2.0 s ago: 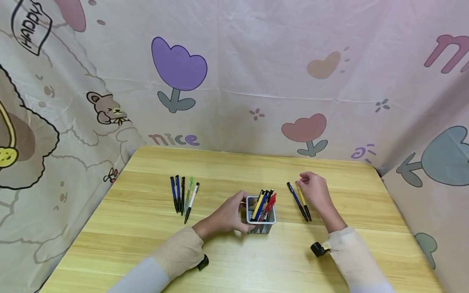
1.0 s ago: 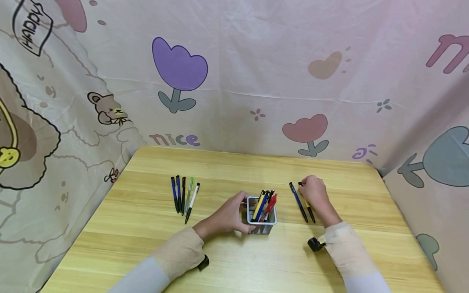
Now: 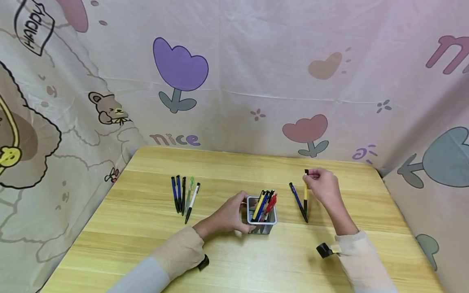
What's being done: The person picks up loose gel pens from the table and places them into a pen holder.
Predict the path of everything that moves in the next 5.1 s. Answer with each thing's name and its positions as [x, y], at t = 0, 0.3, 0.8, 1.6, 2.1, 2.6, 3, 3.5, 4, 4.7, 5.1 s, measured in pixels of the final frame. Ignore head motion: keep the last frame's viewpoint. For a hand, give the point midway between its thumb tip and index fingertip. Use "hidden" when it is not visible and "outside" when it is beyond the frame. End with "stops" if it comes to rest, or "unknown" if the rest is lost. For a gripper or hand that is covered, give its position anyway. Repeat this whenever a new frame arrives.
yellow gel pen: [306, 193] [300, 186] [295, 184] [278, 201] [274, 207] [271, 210] stops
right hand: [303, 176] [301, 172] [299, 170] [282, 188] [276, 199] [274, 203] [272, 204] [273, 199] [286, 186] [288, 184] [290, 187]

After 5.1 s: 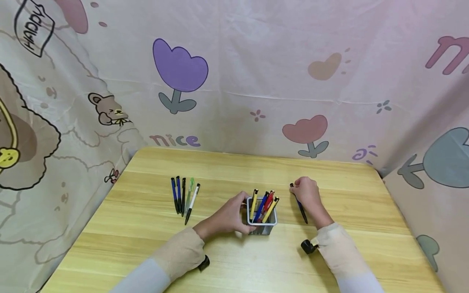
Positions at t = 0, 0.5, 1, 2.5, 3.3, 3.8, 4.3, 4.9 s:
blue gel pen: [300, 204] [300, 207] [303, 203] [287, 195] [276, 212] stops
right hand: [290, 188] [293, 194] [294, 184] [291, 180] [277, 205] [273, 211] [269, 210] [264, 217]

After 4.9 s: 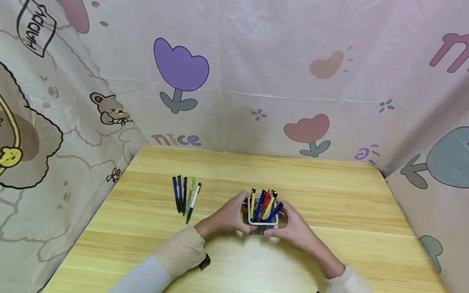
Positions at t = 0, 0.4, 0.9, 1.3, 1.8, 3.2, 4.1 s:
white gel pen: [194, 203] [194, 203] [194, 203] [194, 203] [194, 203] [203, 188] [219, 190]
left hand: [250, 218] [250, 217] [250, 217] [243, 213] [197, 196] [193, 197] [217, 181]

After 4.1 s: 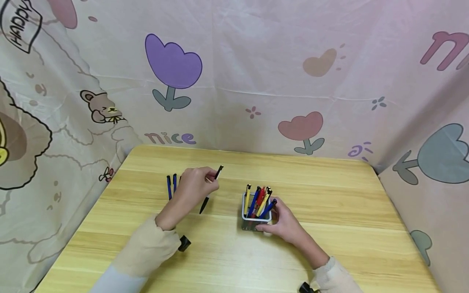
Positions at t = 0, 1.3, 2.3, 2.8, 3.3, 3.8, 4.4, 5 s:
white gel pen: [211, 189] [259, 194] [271, 204] [269, 205] [266, 208] stops
left hand: [211, 179] [258, 190] [264, 208] [264, 208] [260, 203] [241, 182] [203, 166] [171, 167]

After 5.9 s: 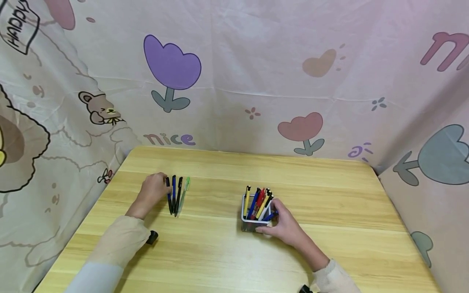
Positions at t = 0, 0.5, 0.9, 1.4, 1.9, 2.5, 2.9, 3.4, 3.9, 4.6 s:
blue gel pen: [169, 196] [166, 196] [163, 198] [164, 192] [176, 182] [194, 174] [208, 174] [229, 176] [248, 181] [264, 201]
left hand: [161, 184] [159, 189] [158, 191] [162, 182] [175, 166] [192, 158] [207, 161] [230, 168] [250, 177] [266, 197]

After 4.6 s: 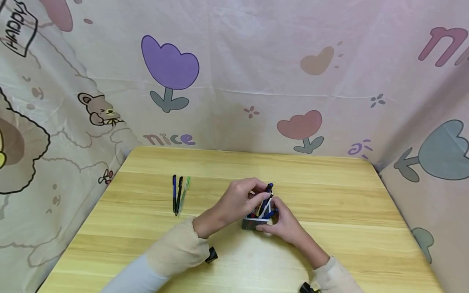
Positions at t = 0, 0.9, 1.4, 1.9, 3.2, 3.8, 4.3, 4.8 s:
blue gel pen: [174, 193] [174, 193] [174, 193] [174, 193] [174, 193] [174, 193] [171, 194] [166, 197]
left hand: [265, 195] [265, 207] [265, 208] [263, 206] [192, 169] [172, 175] [166, 183] [166, 191]

